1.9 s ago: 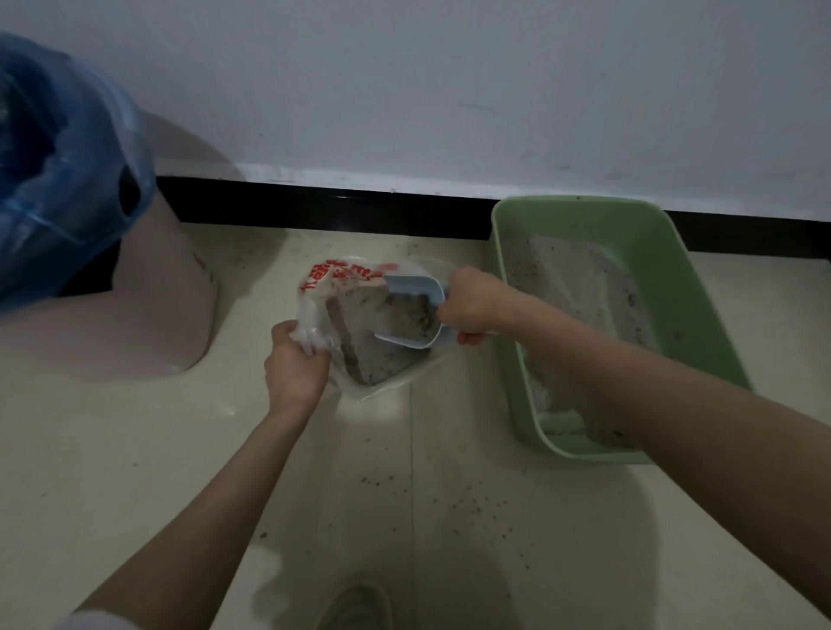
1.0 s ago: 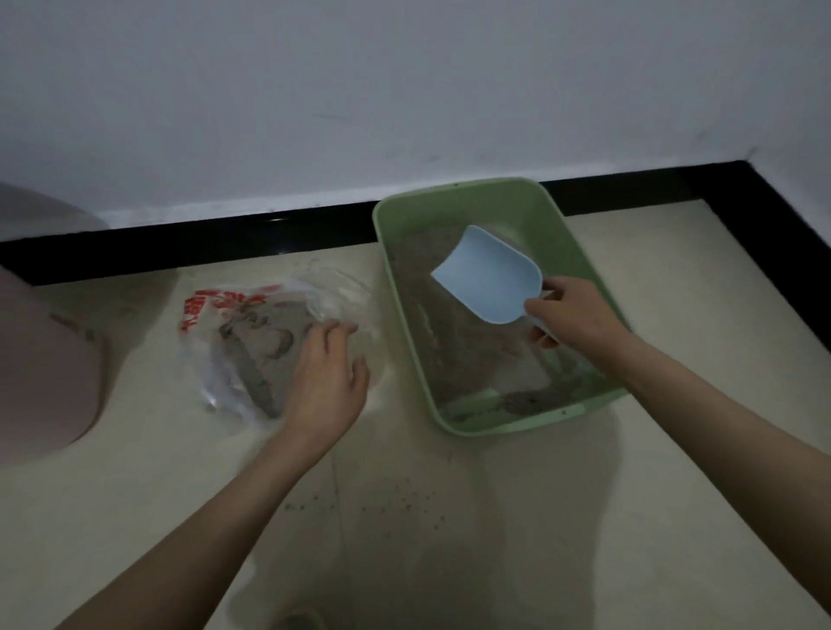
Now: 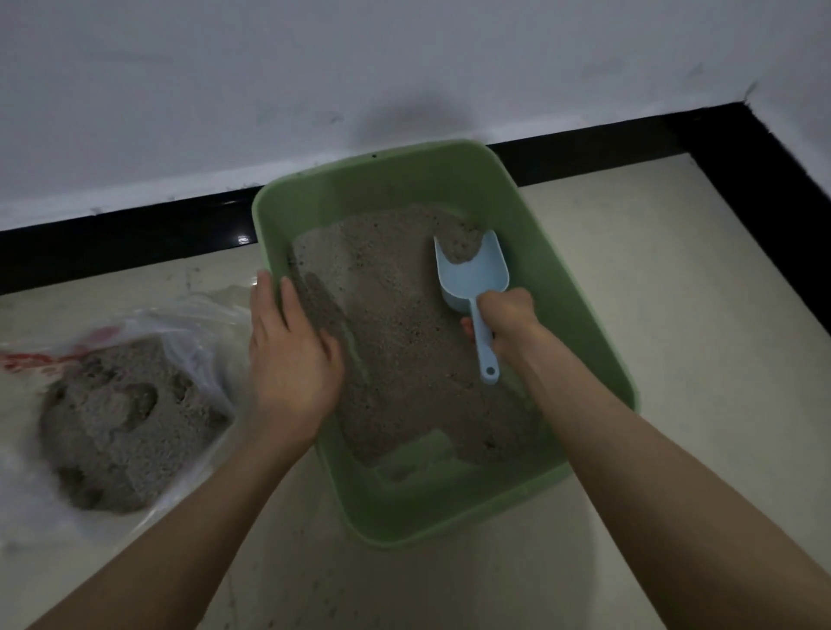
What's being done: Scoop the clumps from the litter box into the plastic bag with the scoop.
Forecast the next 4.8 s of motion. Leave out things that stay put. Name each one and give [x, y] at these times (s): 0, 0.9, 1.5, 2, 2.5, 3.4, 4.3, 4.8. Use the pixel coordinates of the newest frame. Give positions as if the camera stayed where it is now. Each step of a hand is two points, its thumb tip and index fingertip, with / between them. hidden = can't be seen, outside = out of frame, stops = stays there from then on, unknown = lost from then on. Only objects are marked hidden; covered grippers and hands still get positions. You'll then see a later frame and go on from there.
light blue litter scoop: [474, 286] [465, 237] [469, 303] [241, 394] [34, 432] [529, 362] [543, 344] [502, 383]
left hand: [322, 330]/[278, 280] [307, 335]/[275, 279] [308, 319]/[276, 269] [37, 485]/outside outside [286, 462]/[274, 412] [348, 408]/[313, 353] [347, 410]/[314, 354]
right hand: [479, 303]/[482, 299] [473, 277]/[466, 264] [496, 352]/[479, 336] [305, 416]/[289, 423] [58, 438]/[72, 385] [567, 325]/[554, 306] [591, 323]/[601, 325] [551, 368]/[553, 384]

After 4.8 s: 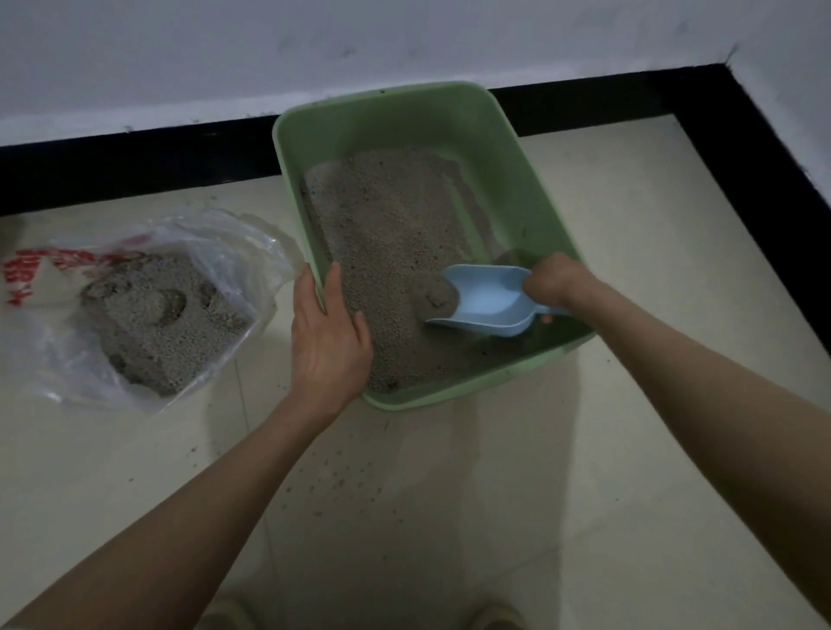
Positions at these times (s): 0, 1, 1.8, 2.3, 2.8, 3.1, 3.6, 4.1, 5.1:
light blue litter scoop: [491, 299] [461, 322] [420, 332] [438, 273] [376, 255] [237, 278] [135, 275] [312, 205] [467, 264]
left hand: [357, 308]/[329, 260] [345, 318]/[304, 260] [338, 305]/[308, 262] [342, 314]/[303, 256] [261, 346]/[257, 316] [122, 385]/[87, 336] [77, 338]/[30, 331] [38, 347]/outside [322, 245]/[292, 201]
right hand: [534, 283]/[534, 300] [487, 272]/[472, 273] [453, 307]/[434, 307] [486, 274]/[473, 277] [431, 264]/[411, 280] [280, 257]/[282, 269] [178, 266]/[138, 218] [361, 233]/[353, 186] [494, 278]/[497, 294]

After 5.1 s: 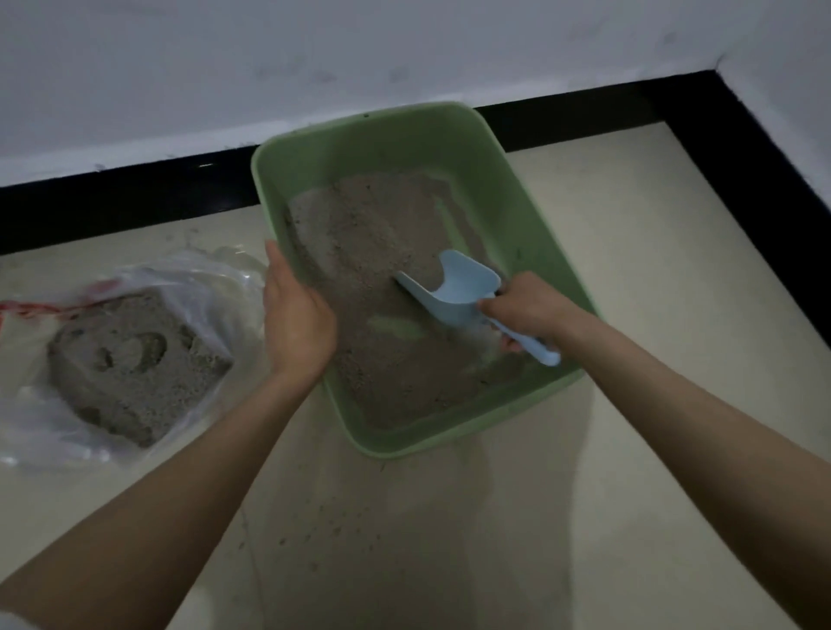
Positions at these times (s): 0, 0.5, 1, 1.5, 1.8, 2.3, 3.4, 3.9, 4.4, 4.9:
light blue litter scoop: [461, 294] [416, 204] [431, 183] [372, 181] [349, 194] [436, 226] [335, 224] [456, 312] [434, 310] [445, 349]
right hand: [490, 307]/[493, 325] [436, 223]/[440, 235] [472, 202]/[478, 183] [414, 202]/[417, 196] [398, 210]/[389, 200] [513, 222]/[491, 206] [395, 254]/[366, 201] [509, 295]/[461, 262] [494, 285]/[455, 259] [479, 314]/[494, 289]

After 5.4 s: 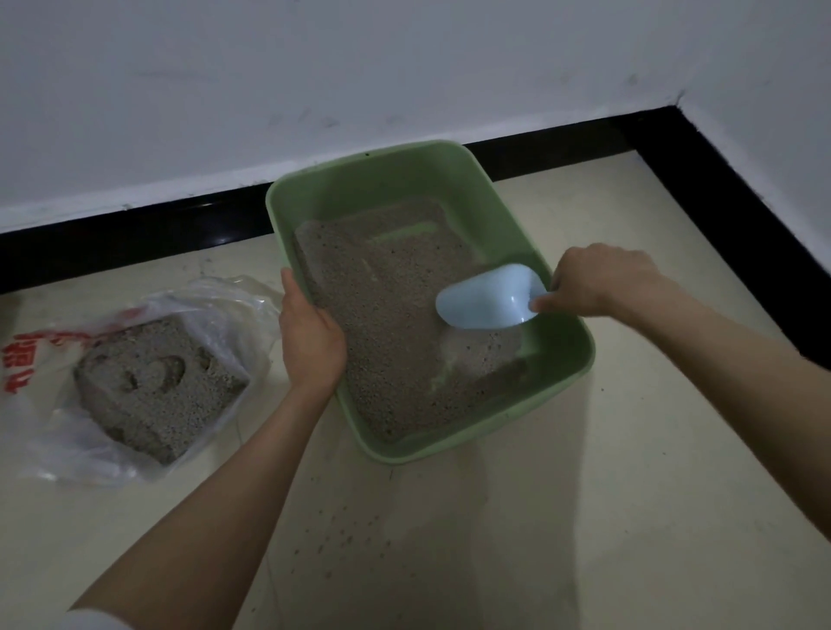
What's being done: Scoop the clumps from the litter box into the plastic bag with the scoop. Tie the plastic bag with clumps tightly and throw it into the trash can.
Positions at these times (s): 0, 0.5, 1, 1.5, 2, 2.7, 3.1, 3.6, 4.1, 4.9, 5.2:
light blue litter scoop: [496, 297] [410, 290] [447, 299] [506, 276] [707, 349] [610, 382] [569, 400] stops
clear plastic bag with red print: [153, 383] [153, 383] [153, 383] [153, 383] [153, 383] [153, 383] [153, 383] [150, 385] [8, 415] [72, 401] [115, 395]
left hand: [312, 307]/[280, 264] [314, 308]/[278, 265] [310, 306]/[277, 265] [325, 324]/[284, 269] [372, 390]/[349, 330] [380, 393]/[361, 334] [224, 416]/[204, 359] [99, 416]/[65, 436] outside outside [43, 361]/outside
right hand: [527, 295]/[559, 278] [444, 295]/[470, 290] [482, 301]/[507, 301] [517, 325]/[520, 342] [675, 386]/[661, 404] [602, 416]/[619, 410] [357, 363]/[357, 333] [215, 326]/[251, 292] [19, 203]/[48, 248] [72, 259]/[67, 212] [80, 301]/[147, 242]

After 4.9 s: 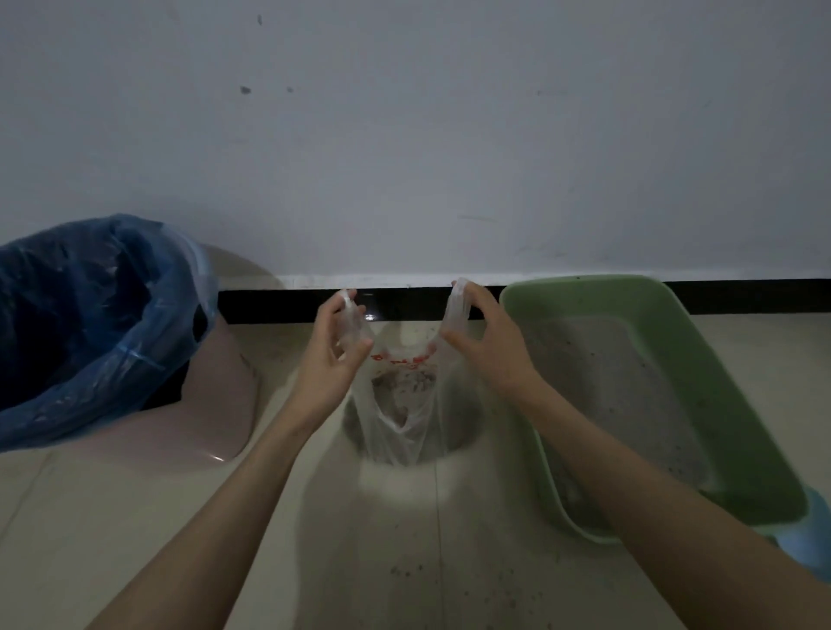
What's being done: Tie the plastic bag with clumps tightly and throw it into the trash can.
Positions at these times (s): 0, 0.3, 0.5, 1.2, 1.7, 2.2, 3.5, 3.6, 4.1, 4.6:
clear plastic bag with red print: [405, 403] [406, 408] [407, 413] [418, 409] [421, 420] [424, 435] stops
left hand: [378, 336]/[355, 291] [385, 374]/[352, 336] [391, 351]/[364, 319] [349, 326]/[351, 341] [363, 344]/[353, 347] [387, 352]/[395, 361] [406, 365]/[426, 382] [407, 358]/[416, 381] [407, 359]/[414, 355] [382, 367]/[397, 365]
right hand: [444, 322]/[447, 295] [420, 344]/[457, 317] [414, 349]/[436, 323] [478, 305]/[480, 338] [496, 334]/[494, 350] [449, 357]/[447, 367] [449, 351]/[447, 346] [447, 351]/[445, 347] [432, 368]/[434, 360] [474, 342]/[477, 348]

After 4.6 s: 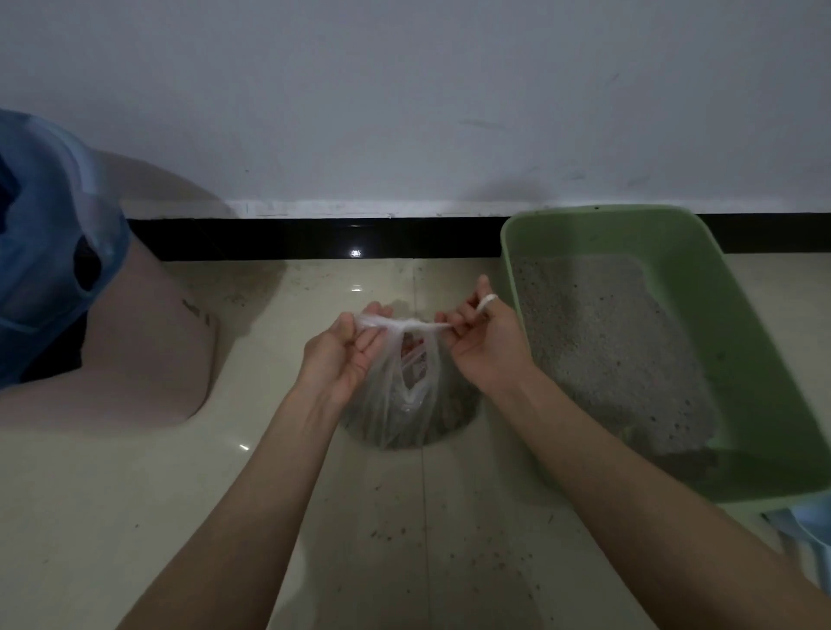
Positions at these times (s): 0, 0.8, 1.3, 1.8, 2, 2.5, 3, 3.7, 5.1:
clear plastic bag with red print: [409, 392] [401, 396] [412, 405] [411, 403] [394, 410] [384, 406] [404, 404] [422, 410] [419, 415]
left hand: [358, 317]/[376, 313] [281, 384]/[266, 377] [439, 321]/[435, 309] [408, 277]/[422, 304] [392, 280]/[402, 297] [344, 301]/[344, 305] [383, 452]/[426, 454] [427, 387]/[427, 382] [418, 377]/[423, 374]
right hand: [470, 287]/[475, 296] [536, 323]/[539, 328] [465, 267]/[465, 265] [455, 328]/[447, 307] [397, 389]/[397, 373] [397, 363]/[396, 363] [414, 370]/[412, 381] [437, 390]/[433, 388] [424, 376]/[421, 370]

